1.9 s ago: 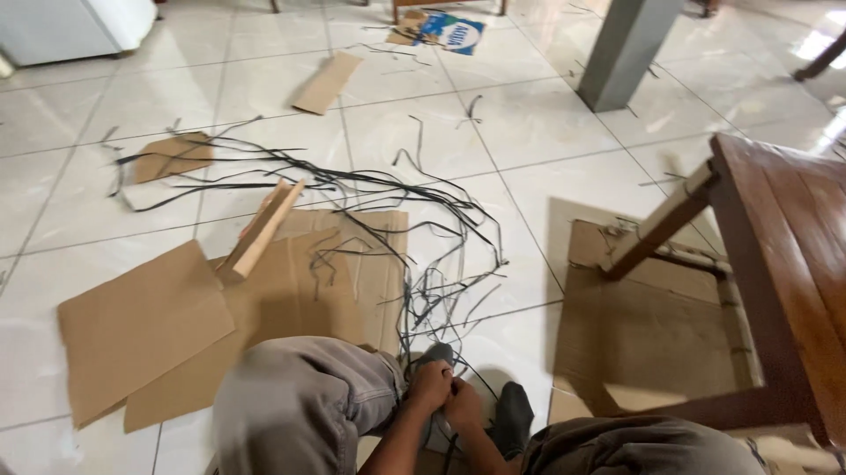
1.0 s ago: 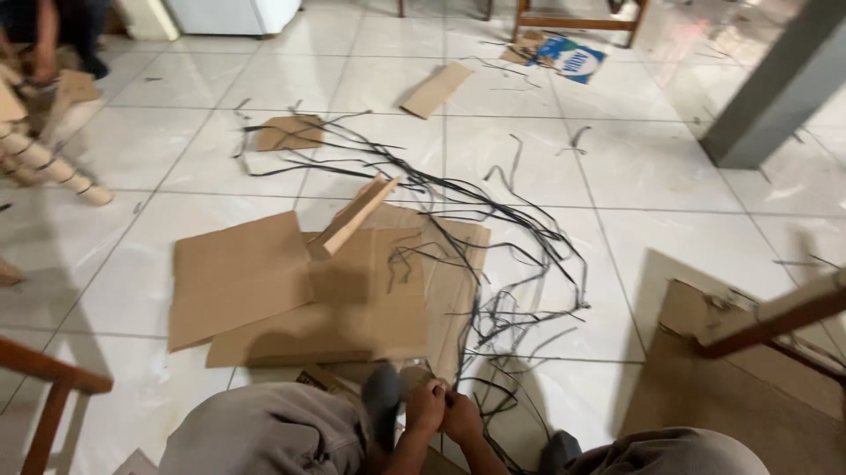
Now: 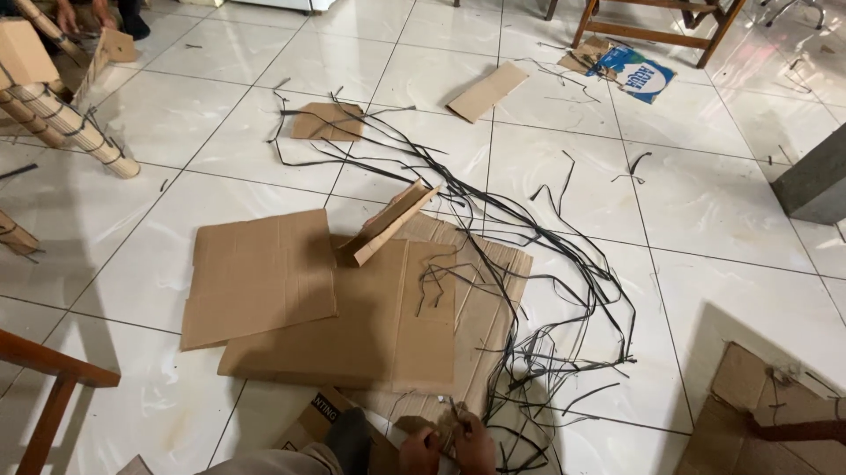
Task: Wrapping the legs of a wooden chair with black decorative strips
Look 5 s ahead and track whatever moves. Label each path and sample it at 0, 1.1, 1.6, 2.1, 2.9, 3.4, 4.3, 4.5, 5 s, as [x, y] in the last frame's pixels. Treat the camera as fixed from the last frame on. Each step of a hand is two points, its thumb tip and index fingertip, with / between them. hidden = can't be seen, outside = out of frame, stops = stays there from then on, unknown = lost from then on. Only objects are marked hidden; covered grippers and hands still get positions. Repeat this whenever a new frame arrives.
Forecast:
folded cardboard sleeve: [390, 222] [390, 222] [390, 222] [401, 225] [428, 322] [465, 355] [599, 401] [647, 439] outside
left hand: [437, 431]/[435, 430] [419, 341]/[419, 338] [377, 284]/[373, 276] [392, 271]/[385, 264] [409, 372]/[412, 366] [409, 406]/[422, 405] [536, 442]/[541, 435] [593, 458]/[593, 451] outside
right hand: [455, 426]/[462, 414] [435, 378]/[437, 353] [438, 374]/[437, 362] [441, 384]/[441, 363] [463, 357]/[450, 369] [474, 374]/[472, 372] [583, 434]/[603, 417] outside/[645, 461] outside

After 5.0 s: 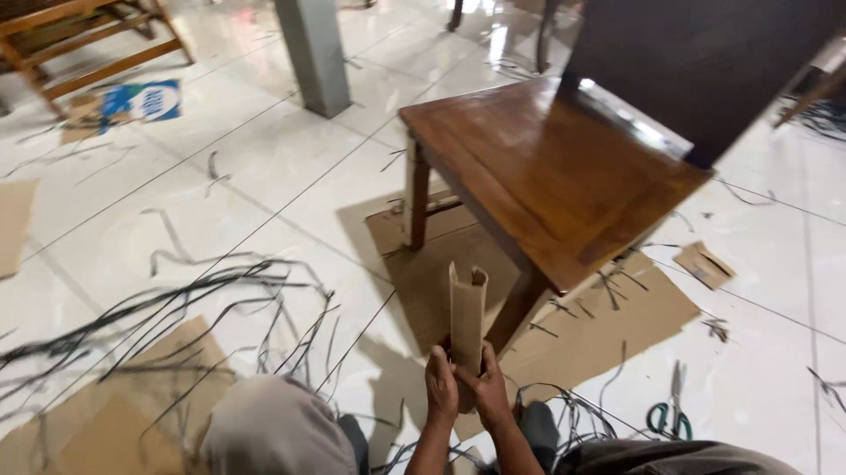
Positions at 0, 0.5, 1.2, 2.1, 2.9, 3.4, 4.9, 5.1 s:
folded cardboard sleeve: [467, 330] [509, 338] [507, 318] [508, 311] [508, 313] [509, 313] [510, 302] [510, 300]
left hand: [437, 350]/[456, 337] [520, 349]/[503, 323] [523, 322]/[502, 292] [515, 328]/[493, 290] [493, 311]/[497, 297] [509, 314]/[501, 294] [510, 317]/[507, 312] [519, 307]/[515, 304]
right hand: [454, 371]/[464, 344] [494, 367]/[505, 341] [507, 342]/[532, 323] [509, 310]/[536, 290] [497, 309]/[531, 296] [498, 309]/[527, 295] [506, 287]/[515, 277] [513, 292]/[515, 277]

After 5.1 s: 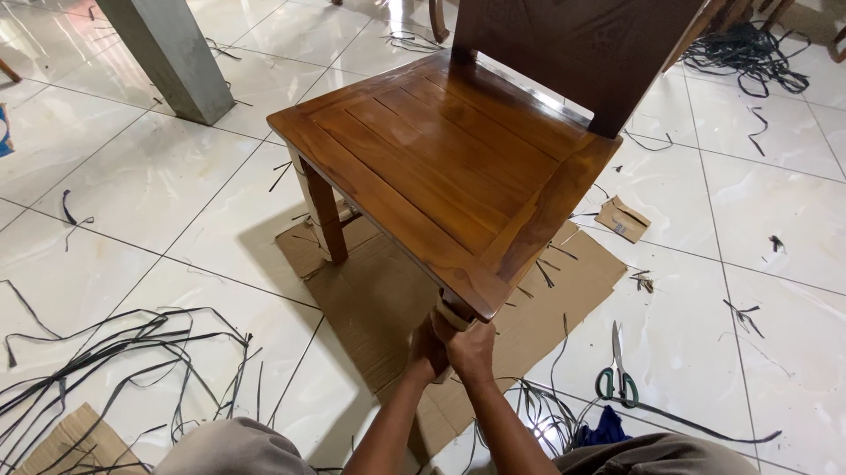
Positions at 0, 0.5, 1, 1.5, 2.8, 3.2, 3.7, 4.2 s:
folded cardboard sleeve: [449, 323] [453, 326] [450, 325] [449, 337] [445, 349] stops
thin black strip: hidden hidden hidden hidden hidden [496, 388] [475, 392] [442, 413]
left hand: [460, 329]/[457, 324] [448, 321]/[457, 316] [461, 327]/[461, 326] [458, 341]/[451, 328] [449, 369]/[418, 329] [426, 414]/[409, 386] [436, 421]/[433, 408] [439, 412]/[442, 412]
right hand: [448, 324]/[449, 304] [435, 328]/[445, 304] [436, 320]/[448, 303] [435, 325]/[448, 314] [427, 377]/[480, 330] [459, 405]/[471, 405] [461, 442]/[463, 429] [445, 440]/[438, 434]

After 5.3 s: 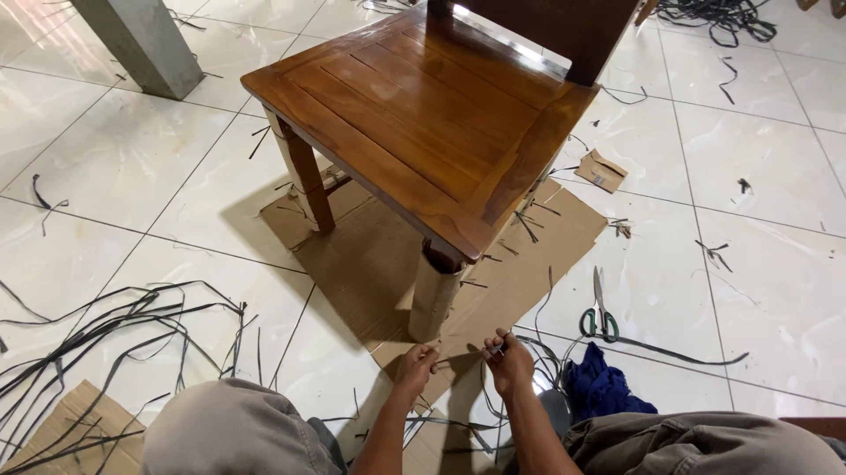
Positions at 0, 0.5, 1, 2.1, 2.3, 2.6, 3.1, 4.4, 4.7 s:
left hand: [436, 352]/[440, 355] [431, 361]/[436, 361] [437, 365]/[443, 363] [368, 389]/[369, 381] [343, 404]/[343, 396] [308, 425]/[302, 416] [305, 426]/[284, 428] [294, 423]/[296, 423] [288, 424]/[279, 427]
right hand: [512, 333]/[500, 330] [531, 290]/[518, 287] [510, 282]/[503, 277] [382, 405]/[385, 400] [367, 421]/[369, 413] [350, 439]/[355, 430] [358, 434]/[362, 426] stops

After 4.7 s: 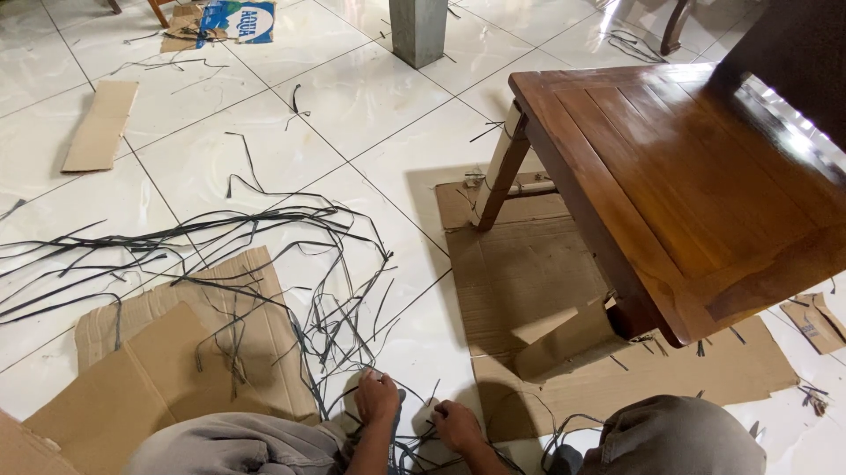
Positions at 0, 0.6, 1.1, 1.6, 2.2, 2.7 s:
thin black strip: [407, 388] [428, 350] [448, 351] [454, 353] [449, 352] [461, 349]
left hand: [383, 375]/[372, 373] [406, 345]/[393, 329] [436, 349]/[425, 340] [447, 350]/[445, 341] [429, 329]/[431, 328] [412, 309]/[416, 310]
right hand: [435, 416]/[438, 412] [433, 418]/[436, 415] [451, 370]/[449, 364] [455, 358]/[444, 372] [470, 365]/[466, 388] [501, 364]/[487, 383]

